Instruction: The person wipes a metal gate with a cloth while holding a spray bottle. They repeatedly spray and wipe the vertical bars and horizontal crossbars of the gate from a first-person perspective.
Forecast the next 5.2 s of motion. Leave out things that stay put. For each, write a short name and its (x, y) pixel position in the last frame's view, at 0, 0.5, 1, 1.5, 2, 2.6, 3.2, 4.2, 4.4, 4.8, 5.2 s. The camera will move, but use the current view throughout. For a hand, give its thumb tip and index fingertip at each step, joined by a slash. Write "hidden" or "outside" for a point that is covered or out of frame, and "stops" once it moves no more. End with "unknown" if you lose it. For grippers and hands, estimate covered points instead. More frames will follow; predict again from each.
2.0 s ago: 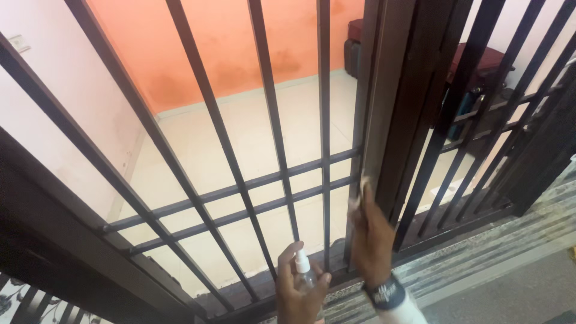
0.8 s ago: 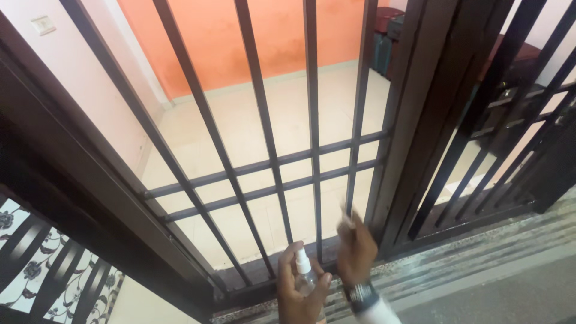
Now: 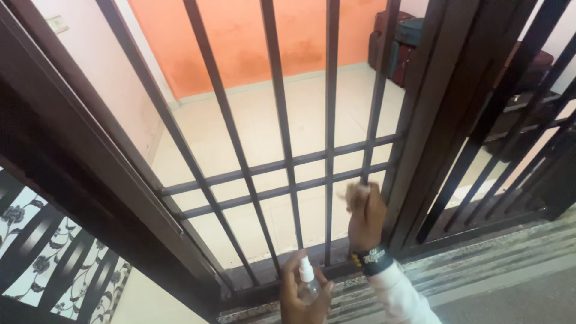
small clear spray bottle with white nozzle: (310, 287) (305, 291) (299, 291) (294, 294) (291, 290) (276, 292) (274, 298) (277, 301) (280, 296) stops
small beige wiping cloth: (356, 193) (345, 245) (327, 230) (334, 213) (318, 256) (302, 253) (307, 249) (303, 185) (305, 176) (298, 192) (296, 164)
left hand: (331, 286)/(305, 250) (326, 289)/(301, 252) (318, 292)/(295, 254) (316, 291)/(289, 257) (309, 291)/(285, 258) (296, 290)/(270, 256) (296, 297)/(269, 262) (299, 296)/(272, 261) (301, 294)/(275, 259) (298, 293)/(270, 260) (299, 293)/(271, 256)
right hand: (360, 189)/(354, 195) (345, 253)/(348, 241) (327, 225)/(326, 226) (335, 210)/(333, 210) (318, 260)/(319, 250) (306, 243)/(304, 248) (306, 247)/(313, 242) (305, 194)/(301, 175) (289, 200)/(299, 178) (276, 223)/(298, 182) (276, 205)/(299, 157)

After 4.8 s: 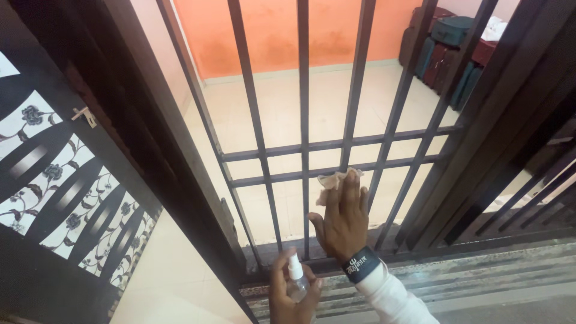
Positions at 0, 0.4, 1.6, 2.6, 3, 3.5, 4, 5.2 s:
small clear spray bottle with white nozzle: (299, 284) (301, 284) (307, 280) (305, 279) (307, 271) (311, 271) (316, 274) (322, 264)
small beige wiping cloth: (335, 183) (337, 154) (341, 160) (346, 140) (354, 191) (378, 183) (366, 194) (367, 211)
left hand: (320, 284)/(294, 249) (321, 284)/(295, 245) (326, 281)/(303, 246) (326, 277)/(300, 249) (326, 269)/(303, 239) (332, 267)/(308, 238) (334, 275)/(312, 242) (340, 263)/(318, 230)
right hand: (309, 212)/(336, 173) (312, 194)/(341, 148) (324, 188)/(345, 155) (353, 166)/(347, 142) (353, 207)/(351, 190) (376, 196)/(377, 179) (359, 208)/(356, 188) (359, 220)/(359, 203)

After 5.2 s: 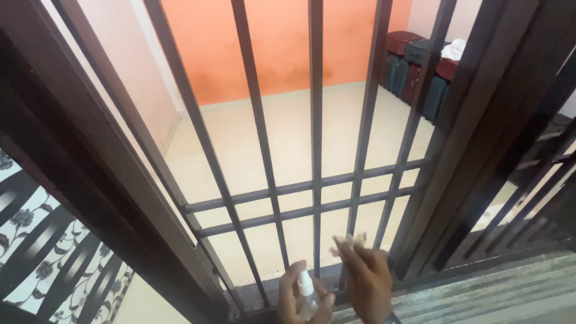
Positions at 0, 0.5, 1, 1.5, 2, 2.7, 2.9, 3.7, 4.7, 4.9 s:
small clear spray bottle with white nozzle: (309, 301) (311, 273) (308, 278) (329, 276) (332, 279) (320, 276) (319, 274) (324, 288) (317, 298) (319, 303)
small beige wiping cloth: (349, 243) (352, 225) (346, 245) (394, 169) (392, 169) (395, 177) (374, 217) (374, 220) (364, 265) (370, 225)
left hand: (327, 298)/(302, 265) (335, 265)/(299, 236) (326, 269)/(292, 238) (323, 268)/(293, 218) (329, 267)/(296, 221) (321, 263)/(282, 222) (310, 262)/(283, 218) (315, 274)/(302, 227) (309, 287)/(295, 238) (313, 291)/(297, 237)
right hand: (342, 252)/(340, 236) (345, 242)/(344, 221) (342, 261)/(336, 241) (371, 195)/(382, 171) (354, 215)/(384, 177) (358, 219)/(389, 180) (347, 246)/(371, 211) (379, 224)/(376, 213) (367, 269)/(357, 263) (380, 235)/(366, 225)

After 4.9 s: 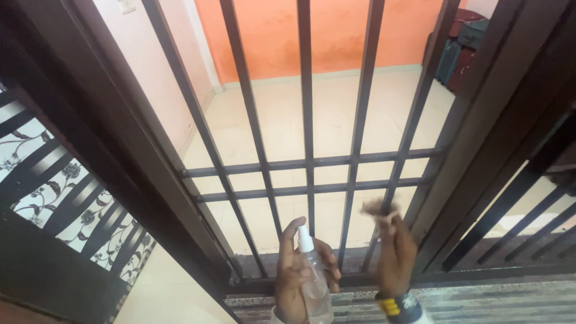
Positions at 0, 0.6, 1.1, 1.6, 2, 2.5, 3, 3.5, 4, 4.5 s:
small clear spray bottle with white nozzle: (313, 277) (318, 275) (311, 276) (298, 265) (297, 286) (289, 290) (268, 302) (255, 306) (275, 303) (294, 267)
small beige wiping cloth: (381, 212) (361, 250) (343, 237) (351, 210) (351, 226) (347, 250) (350, 207) (329, 213) (321, 235) (328, 239)
left hand: (308, 265)/(303, 213) (329, 265)/(301, 215) (325, 273)/(298, 227) (309, 260)/(304, 243) (270, 255)/(299, 268) (270, 269)/(292, 279) (256, 296)/(280, 303) (228, 293)/(264, 299) (250, 280)/(278, 292) (273, 244)/(301, 259)
right hand: (388, 224)/(376, 212) (358, 266)/(364, 250) (347, 232)/(343, 238) (356, 208)/(349, 214) (358, 222)/(348, 227) (351, 248)/(344, 251) (356, 206)/(348, 211) (338, 221)/(329, 209) (325, 227)/(318, 232) (333, 235)/(333, 238)

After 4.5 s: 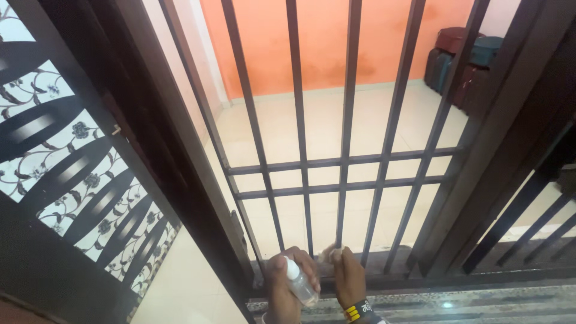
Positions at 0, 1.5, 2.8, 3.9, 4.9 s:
small clear spray bottle with white nozzle: (300, 283) (305, 299) (326, 303) (322, 301) (334, 304)
small beige wiping cloth: (331, 256) (331, 156) (363, 176) (400, 168) (384, 224)
left hand: (278, 259)/(306, 275) (276, 283)/(312, 295) (300, 284)/(333, 298) (300, 287)/(332, 301) (309, 286)/(341, 301)
right hand: (336, 251)/(336, 255) (300, 213)/(330, 161) (326, 218)/(359, 176) (367, 205)/(403, 166) (357, 243)/(378, 216)

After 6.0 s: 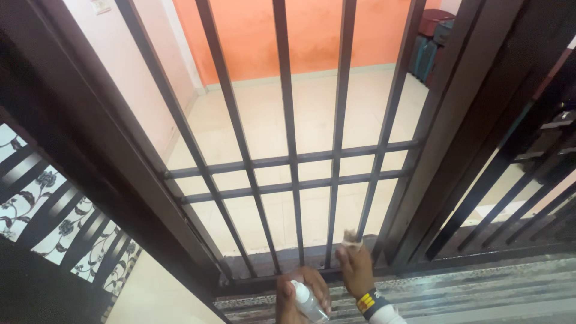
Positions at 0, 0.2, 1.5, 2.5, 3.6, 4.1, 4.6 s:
small clear spray bottle with white nozzle: (308, 302) (303, 303) (305, 308) (315, 314) (319, 313) (321, 311) (306, 312)
small beige wiping cloth: (351, 240) (358, 218) (378, 264) (386, 203) (374, 243) (381, 205) (372, 223)
left hand: (282, 285)/(315, 297) (285, 293)/(317, 303) (289, 295)/(316, 310) (297, 298)/(325, 316) (298, 293)/(326, 309) (301, 290)/(329, 305) (284, 292)/(311, 302)
right hand: (339, 247)/(339, 252) (351, 227)/(341, 234) (372, 266)/(383, 251) (385, 209)/(392, 193) (367, 243)/(370, 236) (377, 199)/(372, 193) (370, 219)/(371, 212)

